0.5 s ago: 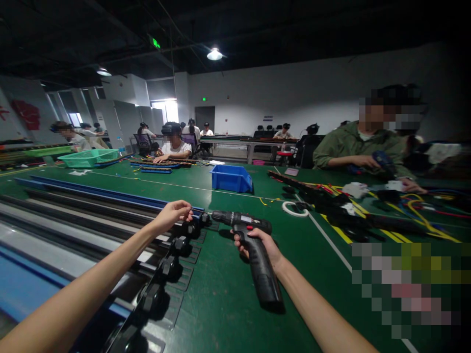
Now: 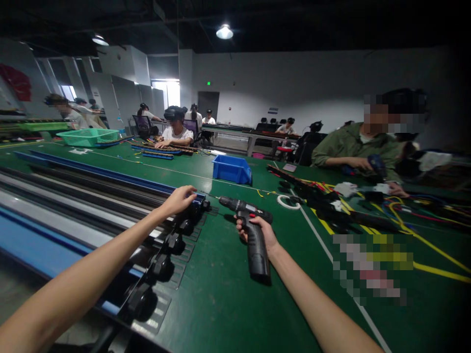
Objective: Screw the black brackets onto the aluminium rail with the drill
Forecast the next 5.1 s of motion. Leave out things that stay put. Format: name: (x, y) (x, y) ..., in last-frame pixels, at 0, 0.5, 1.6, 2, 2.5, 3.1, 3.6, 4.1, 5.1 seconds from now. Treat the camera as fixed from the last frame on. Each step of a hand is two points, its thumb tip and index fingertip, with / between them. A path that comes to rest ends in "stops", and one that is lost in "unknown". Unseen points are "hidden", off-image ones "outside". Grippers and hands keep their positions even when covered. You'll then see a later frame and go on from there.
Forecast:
black cordless drill: (252, 224) (261, 238) (257, 235) stops
left hand: (197, 197)/(198, 194) (196, 206)/(203, 201) (202, 202)/(197, 206) (202, 203)/(198, 204) (203, 203)/(197, 206) stops
right hand: (250, 222)/(239, 217) (257, 231)/(247, 229) (253, 230)/(244, 228) (252, 230)/(244, 229) (250, 228)/(247, 232) stops

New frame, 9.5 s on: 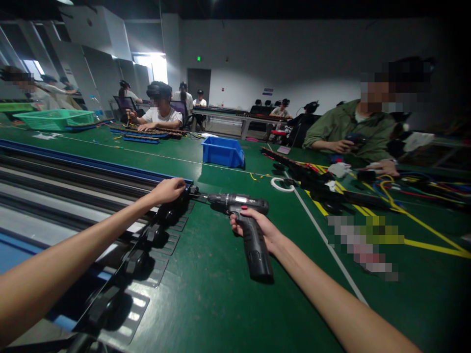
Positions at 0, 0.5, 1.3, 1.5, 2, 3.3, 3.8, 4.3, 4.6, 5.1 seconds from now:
black cordless drill: (247, 219) (248, 218) (249, 211) (243, 207) (241, 207) (200, 210) stops
left hand: (186, 187)/(185, 189) (186, 187)/(185, 189) (175, 182)/(170, 189) (171, 183)/(169, 189) stops
right hand: (240, 213)/(234, 216) (240, 213)/(233, 216) (257, 202)/(244, 201) (256, 201)/(243, 207) (250, 205)/(252, 227) (273, 186)/(274, 186) (252, 173)/(250, 174) (214, 167)/(215, 172) (214, 162)/(214, 174) (212, 164)/(213, 176)

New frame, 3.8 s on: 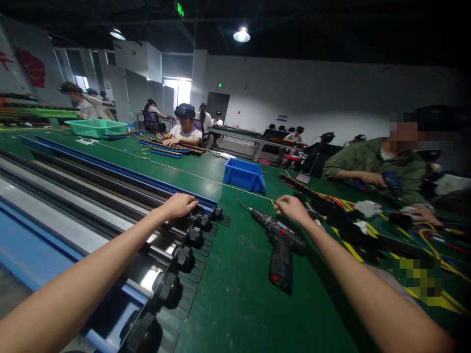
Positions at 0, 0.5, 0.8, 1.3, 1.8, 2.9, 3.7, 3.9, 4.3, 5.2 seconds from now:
black bracket with knob: (146, 334) (146, 334) (146, 334) (146, 334) (146, 334) (146, 334) (152, 338) (153, 339) (157, 341) (231, 232)
right hand: (278, 203)/(276, 204) (238, 191)/(239, 196) (240, 186)/(238, 198) (238, 188)/(236, 200) (238, 188)/(237, 200) (232, 181)/(231, 186) outside/(105, 338) outside/(113, 339) outside/(142, 312) (222, 233)/(233, 228)

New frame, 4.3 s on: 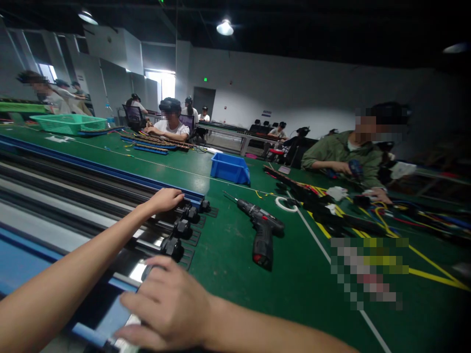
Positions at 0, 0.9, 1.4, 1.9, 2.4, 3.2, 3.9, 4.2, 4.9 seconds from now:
black bracket with knob: (147, 324) (217, 222) (263, 183) (280, 200) (279, 203) (279, 204) (294, 206) (292, 206) hidden
right hand: (116, 344)/(130, 299) (209, 222)/(219, 217) (266, 176)/(267, 176) (276, 195)/(283, 193) (273, 200)/(281, 197) (273, 201)/(278, 198) (307, 200)/(300, 203) (303, 198)/(305, 201) (264, 205)/(267, 203)

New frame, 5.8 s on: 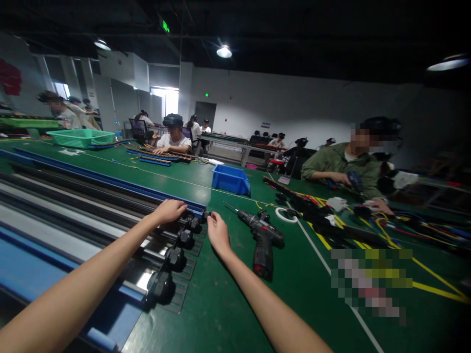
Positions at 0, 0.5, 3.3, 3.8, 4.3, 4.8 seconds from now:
long blue aluminium rail: (28, 265) (28, 265) (101, 157) (139, 173) (138, 180) (136, 180)
right hand: (208, 216)/(208, 210) (203, 227)/(204, 210) (194, 211)/(193, 203) (207, 201)/(207, 197) (209, 205)/(210, 202) (213, 207)/(211, 207)

